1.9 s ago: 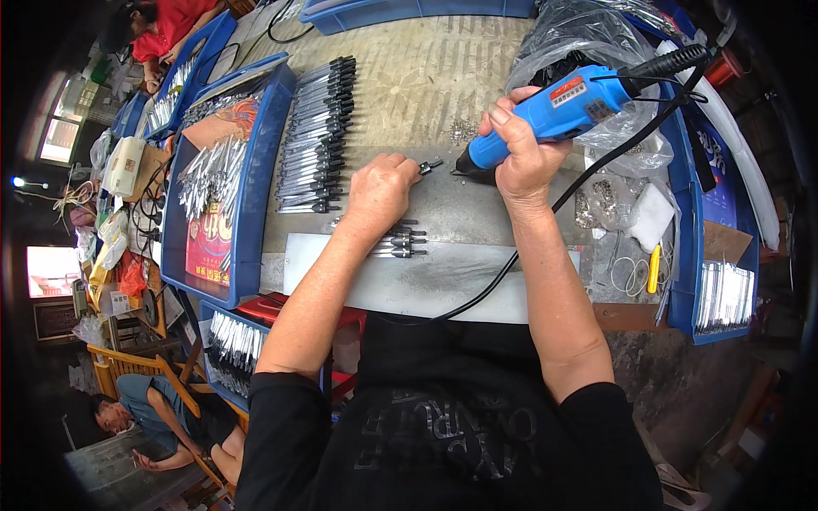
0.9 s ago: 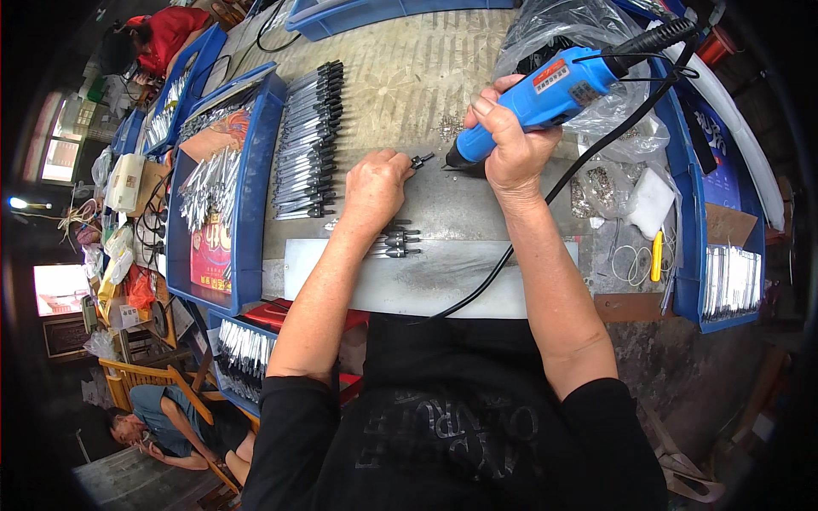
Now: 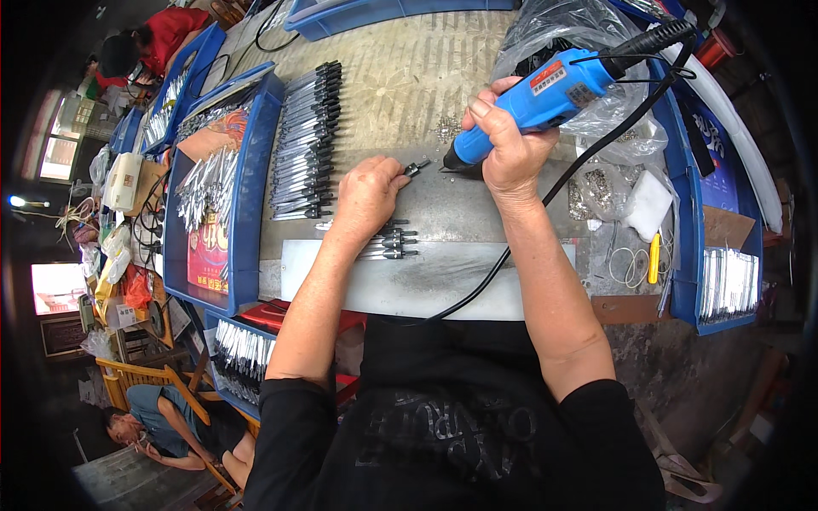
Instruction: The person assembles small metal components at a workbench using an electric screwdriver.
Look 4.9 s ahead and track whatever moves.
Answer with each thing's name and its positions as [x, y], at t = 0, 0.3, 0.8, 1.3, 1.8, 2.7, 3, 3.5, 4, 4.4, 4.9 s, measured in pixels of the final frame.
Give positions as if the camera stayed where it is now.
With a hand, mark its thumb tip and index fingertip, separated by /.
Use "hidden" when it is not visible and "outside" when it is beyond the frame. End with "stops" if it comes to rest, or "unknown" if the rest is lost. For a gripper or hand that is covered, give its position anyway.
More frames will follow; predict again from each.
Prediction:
blue electric screwdriver: [539, 101] [539, 101] [536, 102] [539, 101] [539, 100] [503, 92] [475, 82] [471, 81] [474, 78] [433, 63] [396, 61]
metal compass with black head: [406, 172] [410, 170] [410, 170] [406, 168] [411, 172] [419, 169] stops
left hand: [403, 177]/[395, 172] [410, 176]/[398, 174] [409, 178]/[399, 177] [402, 174]/[394, 170] [409, 178]/[400, 173] [417, 175]/[409, 174] [418, 176]/[412, 174] [420, 176]/[413, 174] [421, 176]/[414, 174] [417, 175]/[412, 175] [409, 179]/[416, 177]
right hand: [479, 101]/[494, 88] [481, 103]/[494, 86] [478, 103]/[493, 88] [480, 102]/[495, 87] [483, 102]/[493, 85] [440, 103]/[457, 81] [413, 97]/[434, 74] [412, 100]/[431, 78] [418, 95]/[434, 73] [385, 99]/[399, 78] [362, 105]/[375, 84]

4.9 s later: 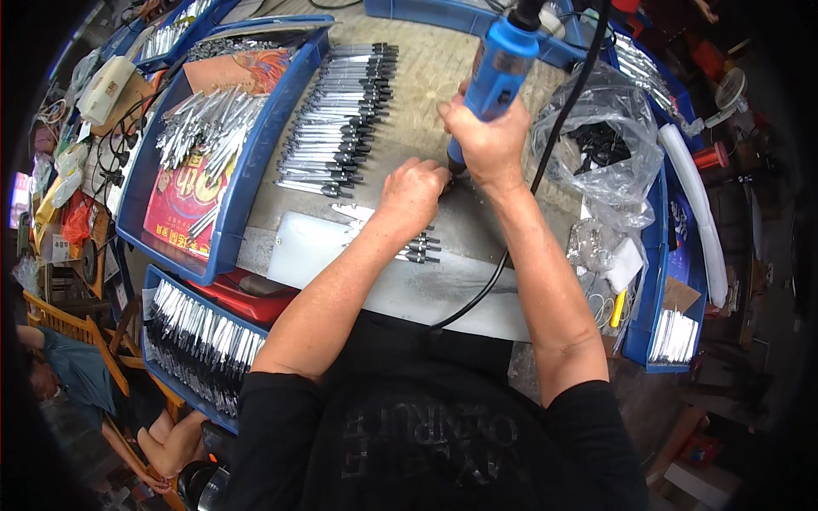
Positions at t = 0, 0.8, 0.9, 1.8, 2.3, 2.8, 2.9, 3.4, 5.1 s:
blue electric screwdriver: [495, 79] [577, 154] [587, 161] [594, 172] stops
left hand: [431, 185]/[438, 185] [442, 180]/[435, 175] [440, 178]/[434, 170] stops
right hand: [445, 102]/[462, 89] [536, 137]/[552, 123] [549, 142]/[563, 129] [568, 152]/[576, 141] [568, 150]/[575, 142] [561, 150]/[572, 140] stops

